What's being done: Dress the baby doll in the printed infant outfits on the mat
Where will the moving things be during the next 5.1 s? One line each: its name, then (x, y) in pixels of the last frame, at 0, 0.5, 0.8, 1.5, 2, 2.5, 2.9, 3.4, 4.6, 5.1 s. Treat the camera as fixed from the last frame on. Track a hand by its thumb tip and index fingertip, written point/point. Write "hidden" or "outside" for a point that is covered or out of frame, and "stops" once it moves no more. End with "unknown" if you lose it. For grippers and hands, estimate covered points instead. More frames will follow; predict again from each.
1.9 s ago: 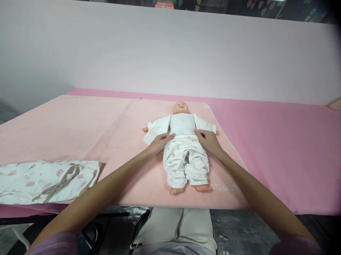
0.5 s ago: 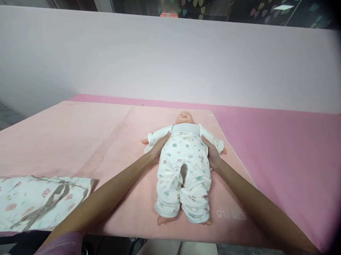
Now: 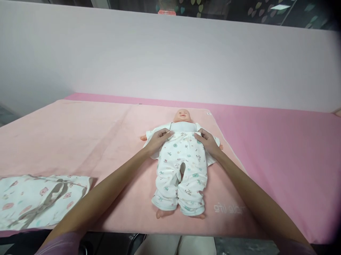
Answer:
white printed baby pants: (182, 166) (181, 162) (181, 159) (182, 159) (182, 158) (182, 165) (183, 170) (185, 168) stops
left hand: (176, 132)/(171, 138) (175, 128)/(170, 137) (170, 126)/(176, 134) (176, 123)/(175, 123) (156, 196)/(155, 181) (153, 216)/(155, 212) (172, 229)/(170, 216) (184, 217)/(187, 216) (159, 156)/(163, 158) (168, 162)/(168, 161)
right hand: (194, 135)/(201, 139) (193, 131)/(193, 139) (197, 128)/(194, 133) (193, 126)/(196, 127) (174, 217)/(172, 201) (181, 213)/(181, 217) (204, 217)/(208, 203) (211, 217)/(213, 214) (207, 161)/(203, 159) (204, 166)/(203, 167)

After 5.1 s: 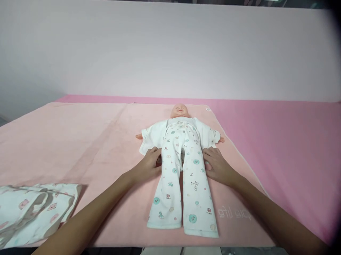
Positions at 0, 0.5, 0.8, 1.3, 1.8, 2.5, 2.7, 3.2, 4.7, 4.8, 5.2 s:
baby doll: (182, 143) (182, 143) (182, 143) (182, 143) (184, 148) (187, 145) (188, 145) (186, 154) (182, 147) stops
white printed baby pants: (182, 168) (182, 168) (182, 168) (185, 166) (188, 172) (196, 168) (196, 168) (188, 180) (180, 182) stops
white printed baby shirt: (181, 135) (182, 137) (182, 138) (187, 142) (187, 142) (187, 142) (187, 142) (187, 142) (181, 137) stops
right hand: (204, 166)/(203, 167) (201, 167)/(195, 170) (203, 166)/(202, 170) (204, 199)/(204, 191) (223, 189)/(206, 179) (239, 159)/(226, 161) (240, 155)/(227, 159) (221, 218)/(217, 200) (207, 168)/(206, 169) (206, 168)/(206, 169) (217, 152)/(223, 151)

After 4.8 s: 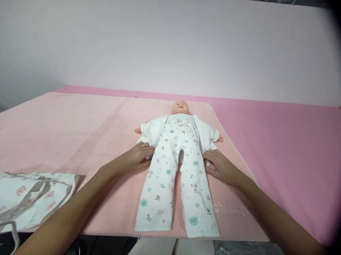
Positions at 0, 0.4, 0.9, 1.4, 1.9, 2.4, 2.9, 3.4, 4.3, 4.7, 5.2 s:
right hand: (203, 165)/(204, 166) (215, 150)/(221, 149) (212, 126)/(215, 132) (200, 157)/(200, 149) (204, 164)/(206, 166) (179, 133)/(189, 138) (182, 134)/(187, 136) (185, 133)/(185, 134) (183, 138)/(186, 134) (183, 138)/(186, 133) (183, 135)/(185, 133)

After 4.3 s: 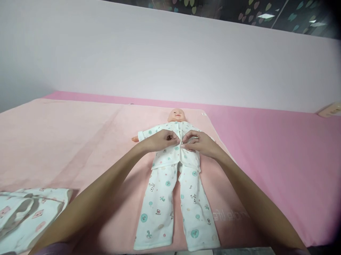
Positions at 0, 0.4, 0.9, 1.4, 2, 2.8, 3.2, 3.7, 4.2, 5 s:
left hand: (181, 143)/(177, 147) (180, 144)/(178, 147) (178, 143)/(178, 145) (181, 143)/(174, 147) (179, 143)/(176, 143) (181, 140)/(176, 135) (179, 132)/(176, 133) (180, 134)/(172, 136) (180, 131)/(171, 135) (181, 131)/(177, 136)
right hand: (182, 147)/(184, 143) (181, 147)/(184, 142) (181, 144)/(183, 142) (181, 144)/(183, 143) (186, 141)/(185, 141) (184, 130)/(182, 128) (182, 129)/(182, 129) (181, 132)/(180, 128) stops

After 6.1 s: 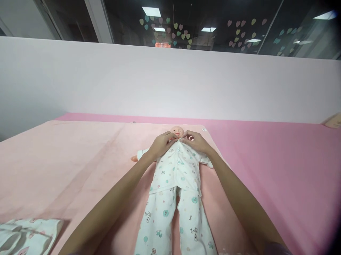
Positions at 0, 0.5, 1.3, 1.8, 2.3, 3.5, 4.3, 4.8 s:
white printed baby shirt: (177, 163) (177, 164) (177, 164) (177, 165) (177, 163) (177, 168) (177, 172) (179, 170)
left hand: (177, 139)/(178, 140) (178, 139)/(179, 142) (179, 139)/(177, 139) (178, 142)/(177, 139) (174, 141)/(171, 139) (161, 180)/(164, 163) (148, 201)/(146, 198) (174, 210)/(177, 194)
right hand: (181, 140)/(181, 140) (178, 142)/(180, 139) (179, 142)/(179, 139) (179, 142)/(179, 140) (188, 140)/(188, 139) (181, 184)/(178, 185) (191, 206)/(190, 199) (186, 187)/(181, 185)

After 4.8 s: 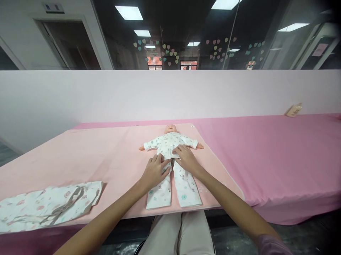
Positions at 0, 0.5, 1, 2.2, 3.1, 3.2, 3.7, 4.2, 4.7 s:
left hand: (170, 167)/(172, 160) (168, 165)/(168, 159) (171, 143)/(168, 147) (171, 145)/(169, 147) (171, 139)/(168, 141) stops
right hand: (177, 156)/(173, 155) (174, 154)/(173, 154) (173, 146)/(172, 145) (172, 146)/(175, 147) (173, 140)/(174, 139) stops

